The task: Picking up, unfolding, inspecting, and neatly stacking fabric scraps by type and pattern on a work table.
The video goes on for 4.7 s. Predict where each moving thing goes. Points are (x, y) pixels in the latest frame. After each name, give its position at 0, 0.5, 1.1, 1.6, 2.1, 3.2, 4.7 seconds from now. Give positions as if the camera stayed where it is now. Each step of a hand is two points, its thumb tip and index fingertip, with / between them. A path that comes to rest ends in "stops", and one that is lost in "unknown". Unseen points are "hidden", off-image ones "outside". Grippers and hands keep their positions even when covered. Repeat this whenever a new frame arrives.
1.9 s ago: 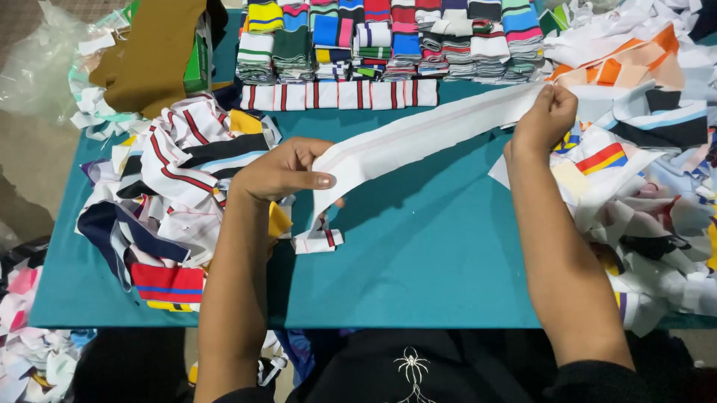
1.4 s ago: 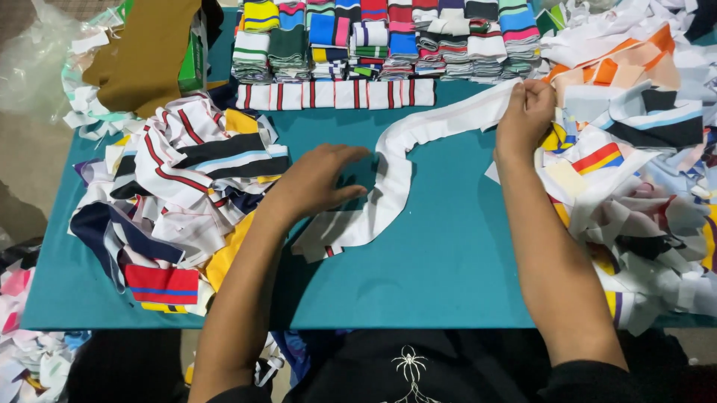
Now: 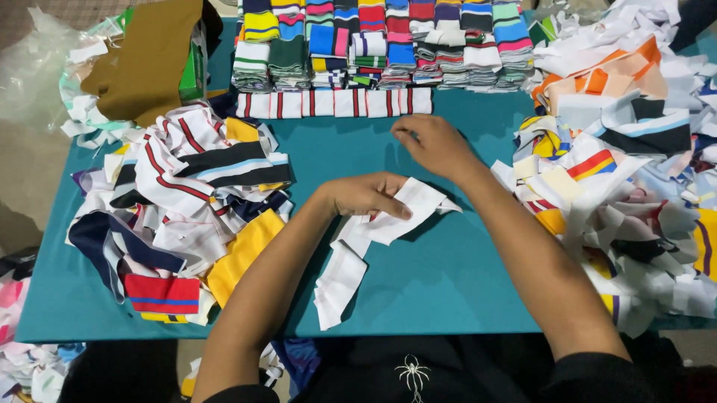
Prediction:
white fabric strip with red stripe: (387, 222) (380, 223) (388, 205) (374, 204) stops
left hand: (405, 209)/(415, 201) (405, 211)/(420, 200) (412, 180)/(426, 147) (391, 137)/(396, 122) (380, 145)/(390, 133) (394, 136)/(381, 162) (393, 133)/(380, 161)
right hand: (397, 133)/(390, 131) (381, 107)/(374, 104) (434, 119)/(426, 142) (412, 130)/(403, 113) (405, 139)/(401, 142) (408, 142)/(403, 137) (404, 146)/(401, 139)

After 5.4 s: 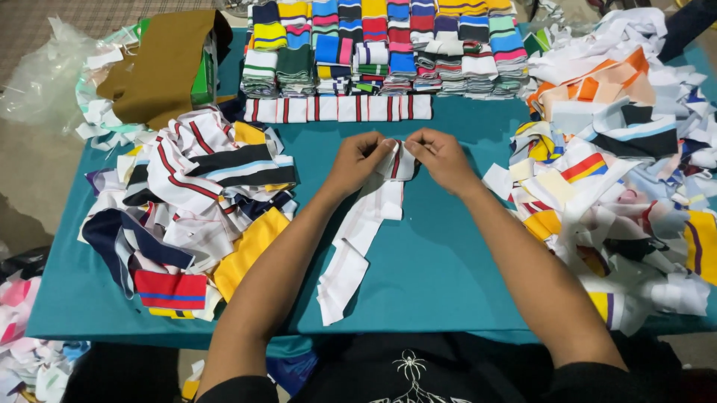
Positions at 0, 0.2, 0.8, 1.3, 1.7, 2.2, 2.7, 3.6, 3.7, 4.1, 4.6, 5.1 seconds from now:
left hand: (393, 140)/(387, 160) (388, 136)/(385, 156) (394, 141)/(395, 150) (405, 153)/(399, 152) (405, 156)/(397, 155) (405, 159)/(396, 158) (404, 159)/(397, 156) (404, 148)/(404, 125) (406, 154)/(406, 134) (399, 153)/(401, 149) (395, 145)/(395, 146) (394, 142)/(395, 146)
right hand: (409, 139)/(403, 151) (407, 139)/(401, 149) (400, 147)/(399, 149) (413, 132)/(410, 144) (413, 129)/(412, 145) (417, 127)/(415, 147) (417, 127)/(417, 145) (415, 145)/(410, 153) (414, 147)/(411, 156) (409, 148)/(408, 157) (404, 150)/(402, 150) (402, 145)/(400, 147)

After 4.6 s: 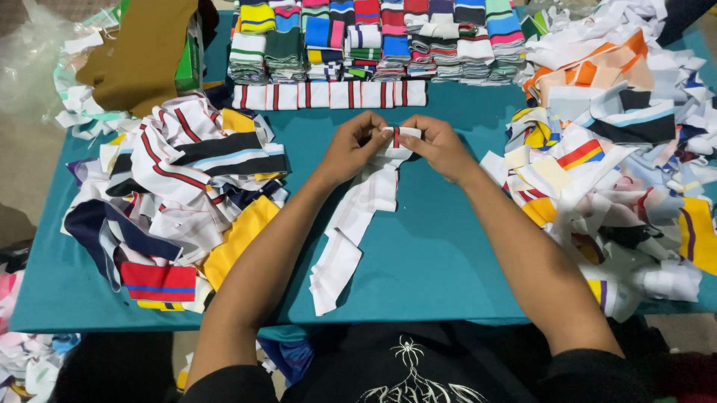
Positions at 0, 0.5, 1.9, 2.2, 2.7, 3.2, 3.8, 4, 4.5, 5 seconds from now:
left hand: (391, 133)/(390, 134) (389, 130)/(390, 134) (389, 131)/(389, 126) (391, 132)/(391, 122) (390, 136)/(387, 136) (376, 131)/(390, 127) (394, 143)/(390, 120) (391, 130)/(391, 128) stops

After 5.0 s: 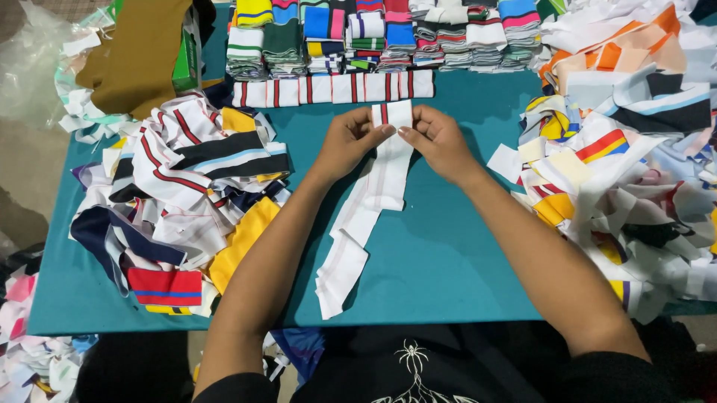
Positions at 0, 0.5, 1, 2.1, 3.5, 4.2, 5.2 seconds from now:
left hand: (394, 128)/(390, 130) (378, 130)/(392, 129) (393, 135)/(392, 122) (390, 133)/(394, 125) (406, 125)/(401, 108) (397, 118)/(390, 118) (398, 128)/(398, 119)
right hand: (398, 127)/(398, 128) (414, 125)/(407, 121) (412, 122)/(402, 105) (400, 127)/(399, 125) (411, 112)/(413, 109) (411, 113)/(413, 104) (401, 125)/(404, 114)

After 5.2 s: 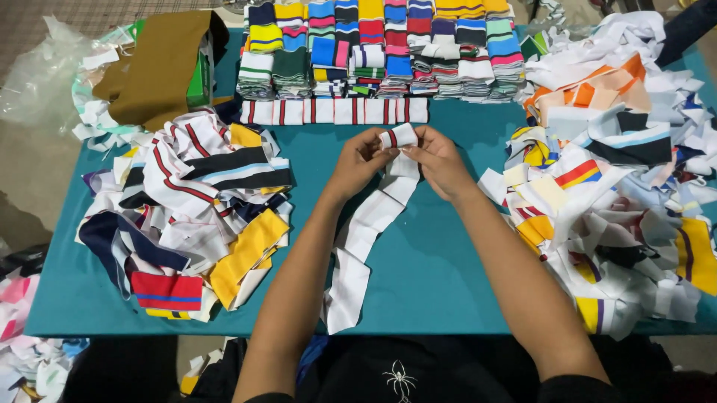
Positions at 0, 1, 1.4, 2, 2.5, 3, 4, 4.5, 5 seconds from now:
left hand: (399, 151)/(399, 143) (396, 143)/(395, 130) (393, 137)/(397, 141) (392, 139)/(392, 141) (394, 147)/(391, 143) (377, 143)/(392, 140) (396, 139)/(397, 132) (390, 142)/(393, 134) (392, 148)/(390, 138)
right hand: (401, 148)/(404, 138) (403, 141)/(397, 145) (403, 139)/(396, 148) (405, 136)/(395, 141) (401, 138)/(394, 136) (409, 151)/(401, 143) (399, 144)/(395, 138) (406, 143)/(401, 135) (412, 139)/(402, 129)

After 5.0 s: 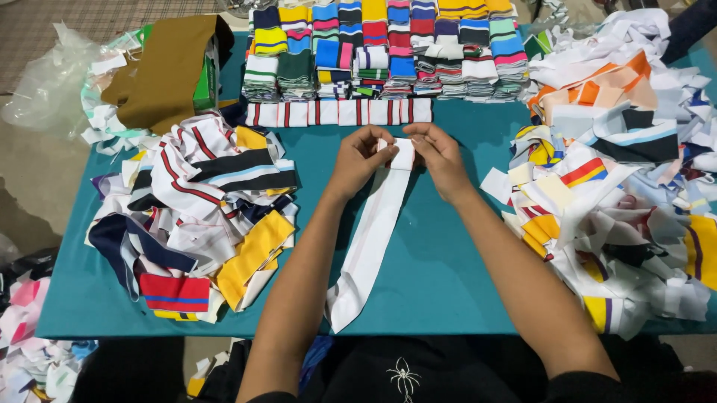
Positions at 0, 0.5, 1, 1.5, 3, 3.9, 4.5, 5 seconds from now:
left hand: (396, 149)/(394, 139) (399, 138)/(399, 137) (395, 136)/(399, 144) (396, 138)/(393, 145) (396, 144)/(393, 124) (387, 147)/(393, 141) (405, 147)/(401, 131) (400, 155)/(397, 157)
right hand: (416, 139)/(406, 130) (407, 139)/(402, 141) (408, 140)/(403, 145) (400, 144)/(398, 145) (405, 147)/(403, 145) (408, 151)/(403, 143) (410, 141)/(406, 140) (410, 143)/(407, 144)

